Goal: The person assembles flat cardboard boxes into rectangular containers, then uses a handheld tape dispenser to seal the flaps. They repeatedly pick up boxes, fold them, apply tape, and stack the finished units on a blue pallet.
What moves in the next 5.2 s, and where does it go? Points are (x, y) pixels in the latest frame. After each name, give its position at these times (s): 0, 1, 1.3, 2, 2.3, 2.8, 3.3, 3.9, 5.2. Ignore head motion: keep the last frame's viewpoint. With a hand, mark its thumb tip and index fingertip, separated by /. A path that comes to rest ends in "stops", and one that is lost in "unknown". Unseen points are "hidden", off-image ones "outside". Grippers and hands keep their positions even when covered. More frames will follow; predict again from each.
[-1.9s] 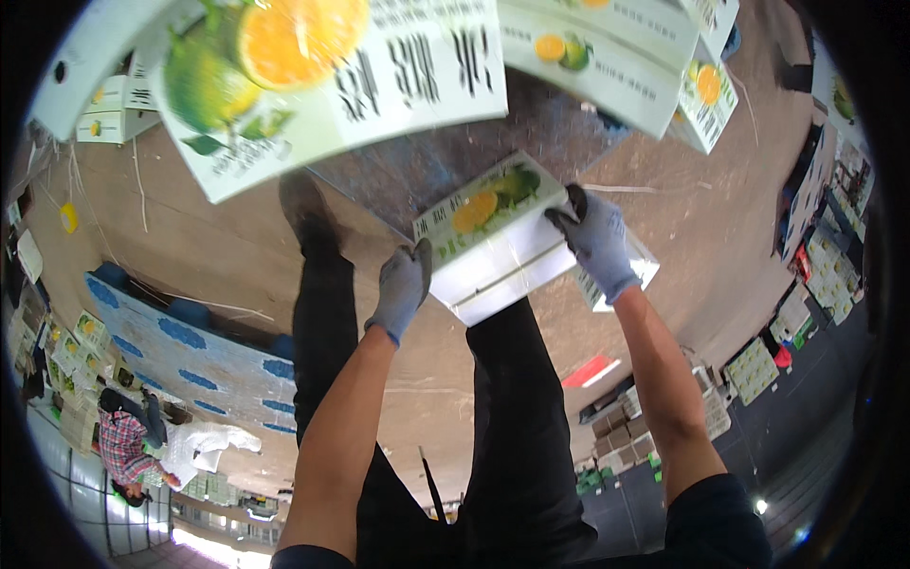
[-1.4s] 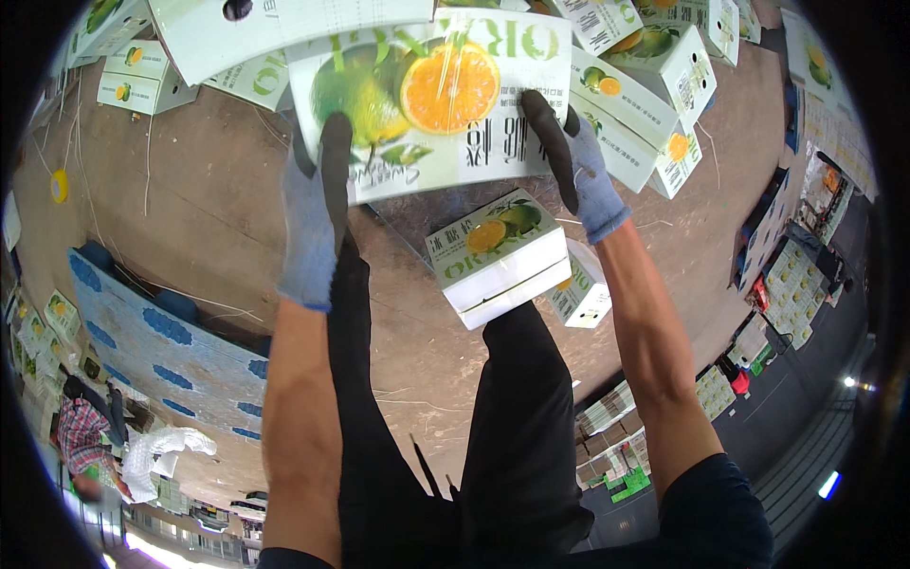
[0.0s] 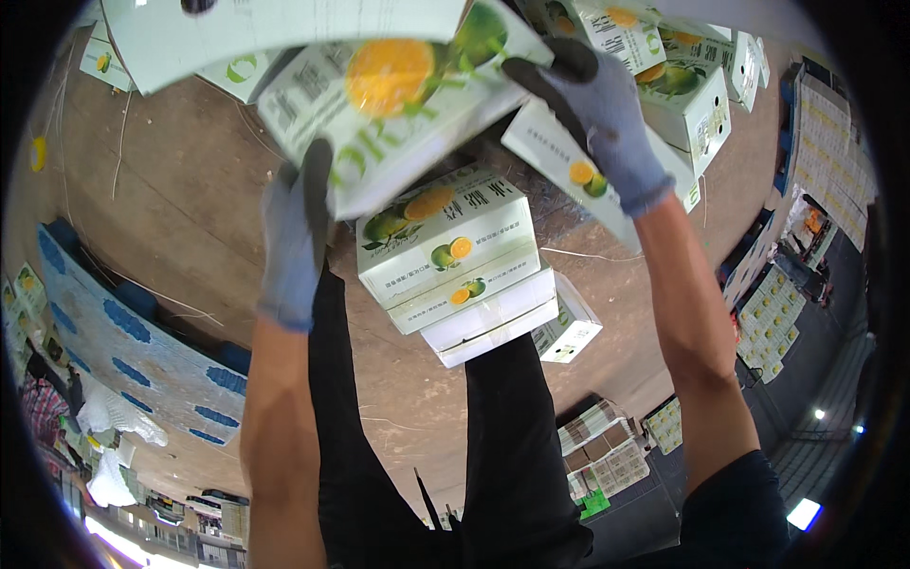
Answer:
orange-print cardboard box: (398, 100) (408, 184) stops
orange-print cardboard box: (583, 164) (583, 164) (580, 176) (643, 265) (608, 237) (637, 241) (626, 244) (599, 262) (599, 262)
orange-print cardboard box: hidden hidden hidden (653, 131) (653, 131) (668, 119) (555, 168) (582, 179) (590, 200)
left hand: (317, 144)/(328, 147) (252, 230)/(260, 227) (514, 105)/(484, 94) (590, 297)/(576, 294) (570, 297)/(561, 260) (669, 88)/(638, 74) (539, 167)/(528, 116) (510, 172)/(479, 129) (435, 192)/(396, 168)
right hand: (503, 64)/(528, 48) (589, 219)/(619, 196) (665, 188)/(635, 196) (683, 239)/(670, 231) (623, 194)/(622, 185) (714, 123)/(706, 116) (623, 276)/(636, 259) (631, 181)/(648, 163) (567, 104)/(551, 19)

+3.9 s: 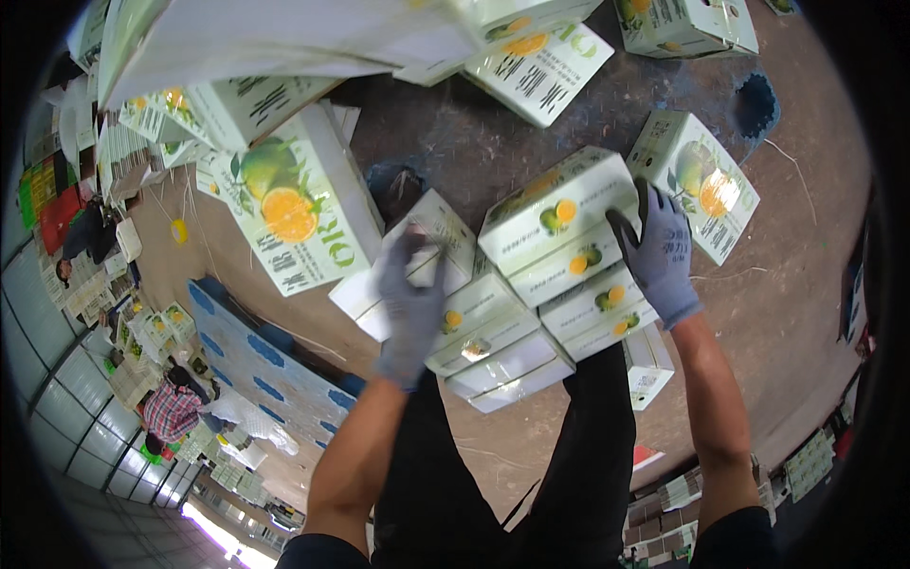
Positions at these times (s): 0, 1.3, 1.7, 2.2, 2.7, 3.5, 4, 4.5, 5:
orange-print cardboard box: (559, 228) (578, 239) stops
orange-print cardboard box: hidden (481, 129) (491, 144) (499, 157) (504, 165) (481, 187) (491, 194) (516, 183) (511, 176)
orange-print cardboard box: hidden (420, 224) (455, 184) (519, 171) (355, 168) stops
left hand: (431, 254)/(405, 228) (412, 270)/(391, 255) (338, 183)/(355, 165) (404, 199)/(410, 179) (361, 257)/(356, 250) (349, 277)/(357, 271) (366, 278)/(371, 278) (378, 281)/(374, 287) (306, 231)/(322, 225)
right hand: (608, 217)/(637, 186) (352, 234)/(340, 176) (467, 137)/(500, 77) (597, 89)/(600, 95) (542, 115)/(556, 116) (480, 150)/(496, 118) (437, 219)/(425, 178) (479, 224)/(451, 171) (416, 123)/(436, 100)

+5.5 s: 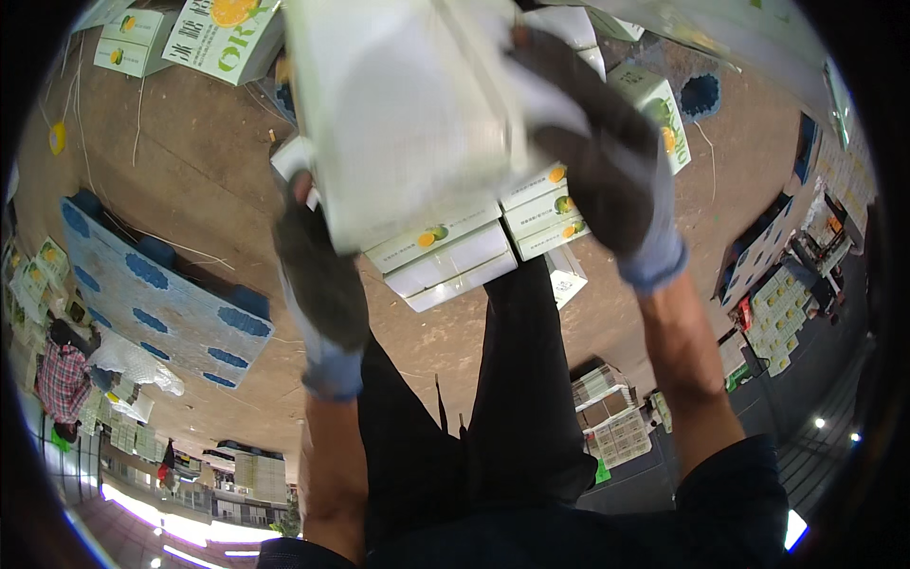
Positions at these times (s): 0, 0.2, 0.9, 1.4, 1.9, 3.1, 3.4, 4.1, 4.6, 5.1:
orange-print cardboard box: (412, 114) (397, 232) (405, 261) (450, 283) (430, 281) (431, 321) stops
orange-print cardboard box: hidden hidden (761, 9) (761, 9) (761, 9) (540, 255) (531, 242) (531, 265) stops
orange-print cardboard box: hidden hidden hidden hidden hidden hidden hidden outside (740, 38) (613, 219)
left hand: (307, 225)/(298, 173) (353, 298)/(351, 268) (350, 298)/(369, 272) (388, 319)/(411, 301) (356, 318)/(363, 312) (448, 189)/(433, 167) (343, 69)/(317, 67) unknown
right hand: (523, 151)/(513, 78) (488, 325)/(477, 294) (448, 314)/(472, 252) (467, 327)/(484, 274) (475, 319)/(492, 270) (575, 248)/(560, 249) (572, 223)/(577, 231) unknown

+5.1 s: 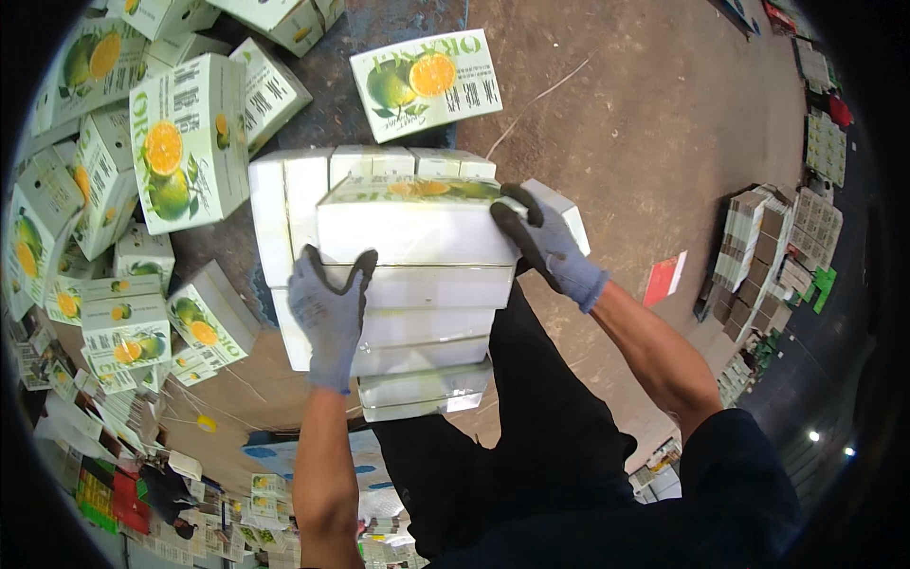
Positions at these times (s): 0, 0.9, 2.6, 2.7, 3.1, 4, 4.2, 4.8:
orange-print cardboard box: (427, 85) (419, 89) (430, 95) (430, 95) (437, 95) (445, 93) stops
left hand: (352, 270)/(310, 248) (373, 62)/(364, 79) (400, 104)/(379, 109) (398, 106)/(378, 111) (408, 97)/(388, 104) (294, 124)/(289, 121) (192, 227)/(187, 227) (375, 233)/(303, 246)
right hand: (496, 208)/(502, 199) (481, 79)/(464, 84) (442, 171)/(429, 166) (443, 170)/(427, 168) (456, 113)/(446, 110) (442, 225)/(436, 226) (528, 256)/(522, 260) (491, 196)/(484, 159)

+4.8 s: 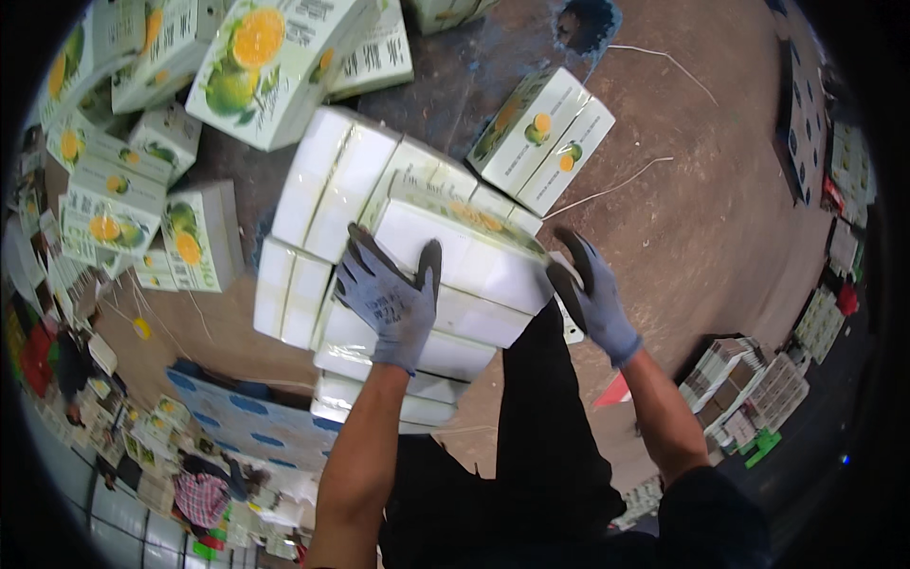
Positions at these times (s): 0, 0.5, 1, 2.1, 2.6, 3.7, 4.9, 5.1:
orange-print cardboard box: (381, 405) (369, 412) (362, 416) (371, 400) (371, 400) hidden hidden hidden
orange-print cardboard box: (455, 267) (451, 267) (465, 262) (431, 250) stops
orange-print cardboard box: hidden outside outside outside (458, 52) (485, 67) (491, 79) (491, 85)
orange-print cardboard box: (375, 54) (375, 54) (375, 54) (375, 54) (375, 54) (390, 25) outside outside
left hand: (429, 246)/(351, 222) (318, 424)/(306, 415) (368, 397)/(351, 396) (566, 192)/(532, 181) (454, 98)/(437, 116) (384, 27)/(379, 36) (473, 92)/(448, 85) (395, 101)/(396, 105)
right hand: (552, 266)/(559, 228) (514, 254)/(508, 216) (415, 298)/(374, 233) outside outside outside outside outside

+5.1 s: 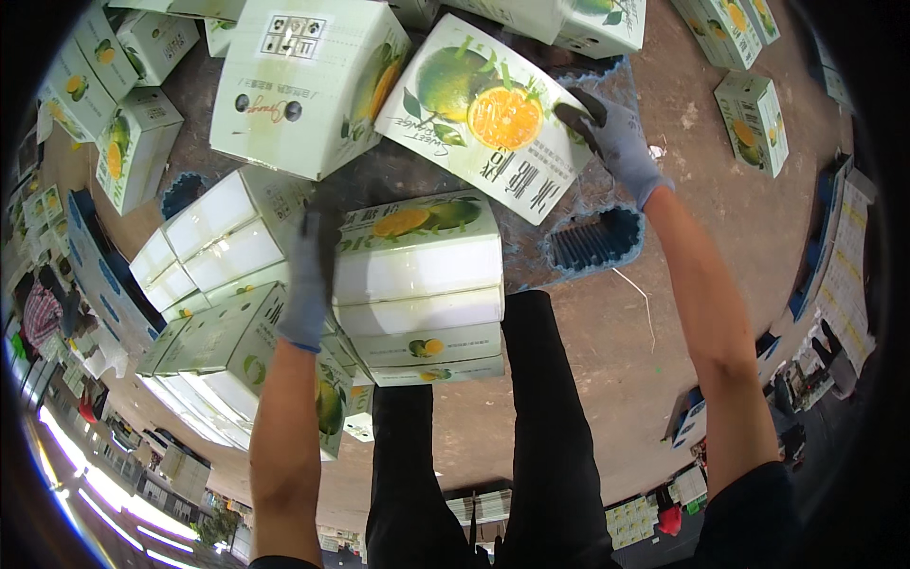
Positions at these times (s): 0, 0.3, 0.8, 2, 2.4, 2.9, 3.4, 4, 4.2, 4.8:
orange-print cardboard box: (306, 88) (305, 87) (315, 99) (390, 167) (348, 176) stops
orange-print cardboard box: (488, 117) (473, 116) (553, 170) (627, 183) (612, 199) (565, 144) (547, 121) stops
orange-print cardboard box: hidden hidden hidden outside outside outside outside (739, 307) (650, 306) (569, 237)
left hand: (319, 212)/(329, 201) (251, 121)/(259, 122) (223, 42)/(227, 59) (379, 93)/(366, 80) (574, 159)/(531, 128) (466, 139)/(427, 132) outside (697, 355)/(657, 285) (616, 329)/(570, 276) (635, 289)/(610, 282)
right hand: (558, 115)/(564, 92) (462, 80)/(484, 41) (519, 132)/(523, 94) (576, 185)/(606, 166) (652, 230)/(634, 227) (627, 81)/(608, 100) outside (789, 325)/(779, 308) (715, 327)/(704, 311) (669, 102)/(676, 73)

